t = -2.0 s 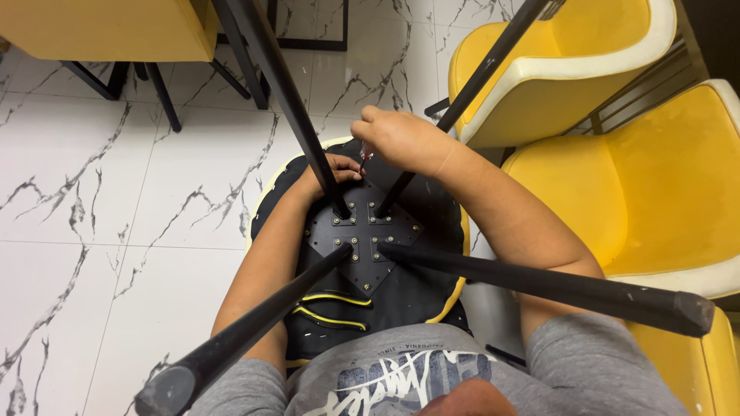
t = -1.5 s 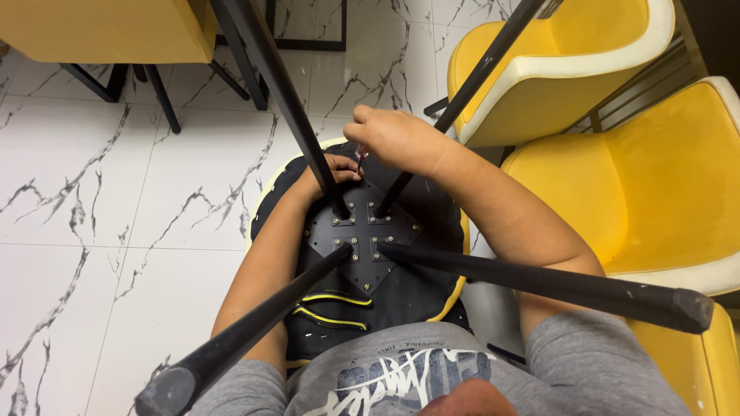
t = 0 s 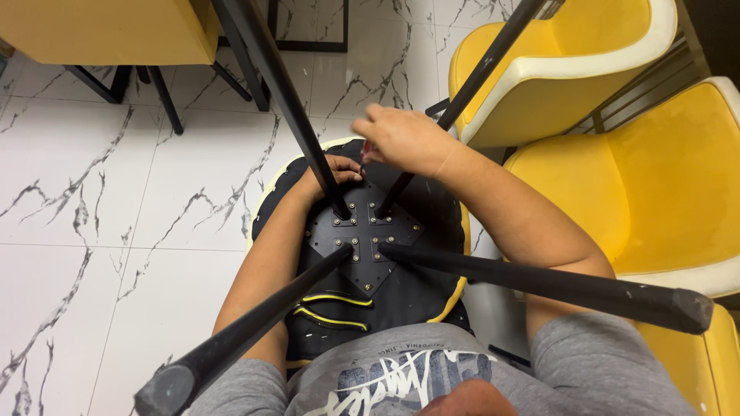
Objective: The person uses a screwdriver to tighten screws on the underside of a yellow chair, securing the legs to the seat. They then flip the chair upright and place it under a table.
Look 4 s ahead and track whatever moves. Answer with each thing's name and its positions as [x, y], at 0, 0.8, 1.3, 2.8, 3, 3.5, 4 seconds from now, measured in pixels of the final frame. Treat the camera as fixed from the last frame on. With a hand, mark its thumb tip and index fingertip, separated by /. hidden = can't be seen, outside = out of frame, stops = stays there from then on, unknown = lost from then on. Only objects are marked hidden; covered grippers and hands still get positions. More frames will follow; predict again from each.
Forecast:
left hand: [359, 178]/[362, 173] [358, 177]/[361, 172] [359, 177]/[362, 173] [360, 176]/[363, 170] [361, 175]/[363, 170] [359, 175]/[363, 170] [351, 167]/[357, 153]
right hand: [367, 159]/[367, 134] [363, 153]/[375, 138] [364, 153]/[371, 141] [366, 149]/[379, 136] [373, 151]/[370, 135] [349, 150]/[339, 128] [345, 105]/[344, 123]

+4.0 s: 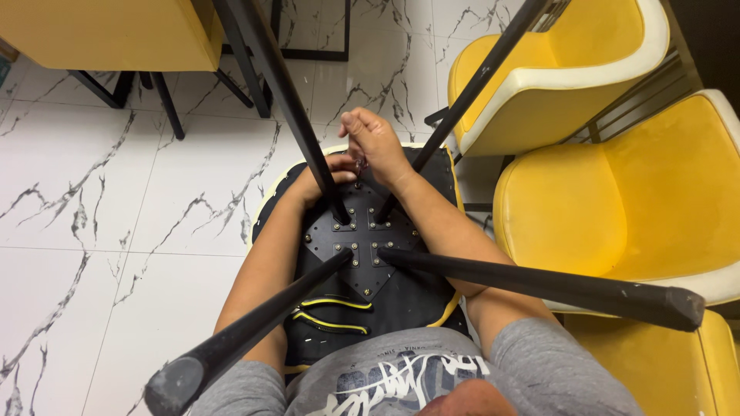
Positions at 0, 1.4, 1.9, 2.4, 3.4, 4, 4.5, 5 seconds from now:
left hand: [353, 177]/[358, 163] [359, 161]/[364, 153] [360, 165]/[369, 155] [360, 162]/[365, 164] [361, 168]/[365, 162] [361, 169]/[364, 162] [359, 166]/[361, 164] [361, 172]/[356, 167]
right hand: [349, 117]/[347, 134] [342, 115]/[340, 122] [363, 107]/[355, 113] [342, 113]/[338, 122] [359, 100]/[357, 114] [349, 106]/[350, 113] [343, 130]/[335, 127] [342, 111]/[334, 108]

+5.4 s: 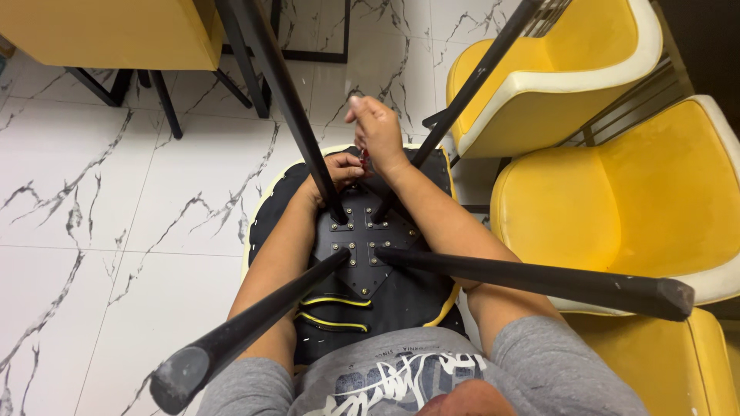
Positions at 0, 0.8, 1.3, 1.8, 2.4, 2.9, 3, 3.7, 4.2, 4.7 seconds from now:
right hand: [356, 101]/[353, 122] [341, 97]/[343, 115] [327, 106]/[333, 133] [332, 106]/[335, 123] [349, 86]/[339, 111] [342, 99]/[342, 129] [339, 95]/[336, 123] [340, 96]/[333, 119] [338, 105]/[341, 122] [341, 108]/[347, 133]

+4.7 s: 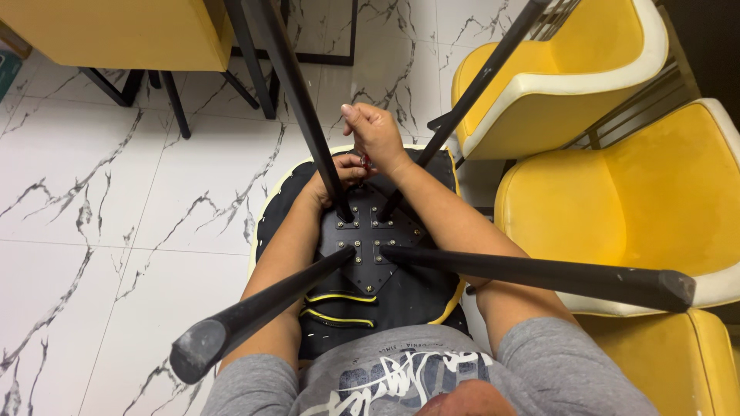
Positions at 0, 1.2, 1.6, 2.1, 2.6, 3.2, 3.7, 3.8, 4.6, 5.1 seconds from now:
right hand: [349, 108]/[354, 132] [343, 111]/[347, 132] [351, 102]/[346, 116] [350, 110]/[353, 131] [351, 106]/[355, 129] [354, 106]/[358, 129] [346, 121]/[352, 141] [349, 110]/[354, 133] stops

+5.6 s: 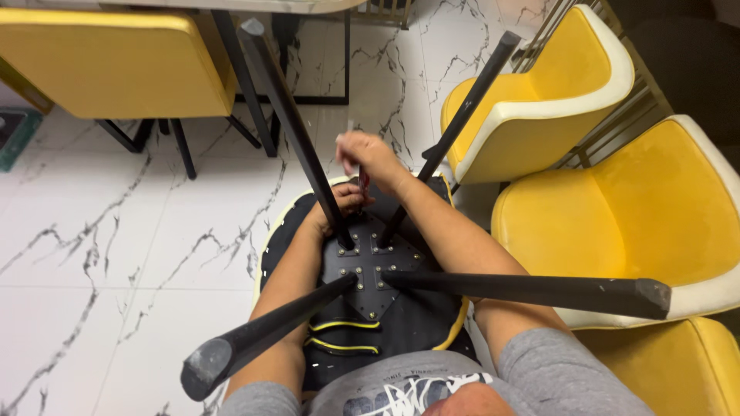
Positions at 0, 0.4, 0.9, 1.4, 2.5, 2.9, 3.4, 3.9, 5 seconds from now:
right hand: [343, 142]/[344, 159] [347, 153]/[351, 158] [345, 144]/[349, 161] [342, 147]/[347, 165] [367, 178]/[370, 171] [359, 159]/[339, 126] [341, 141]/[347, 158] [343, 155]/[339, 161] [363, 137]/[359, 158]

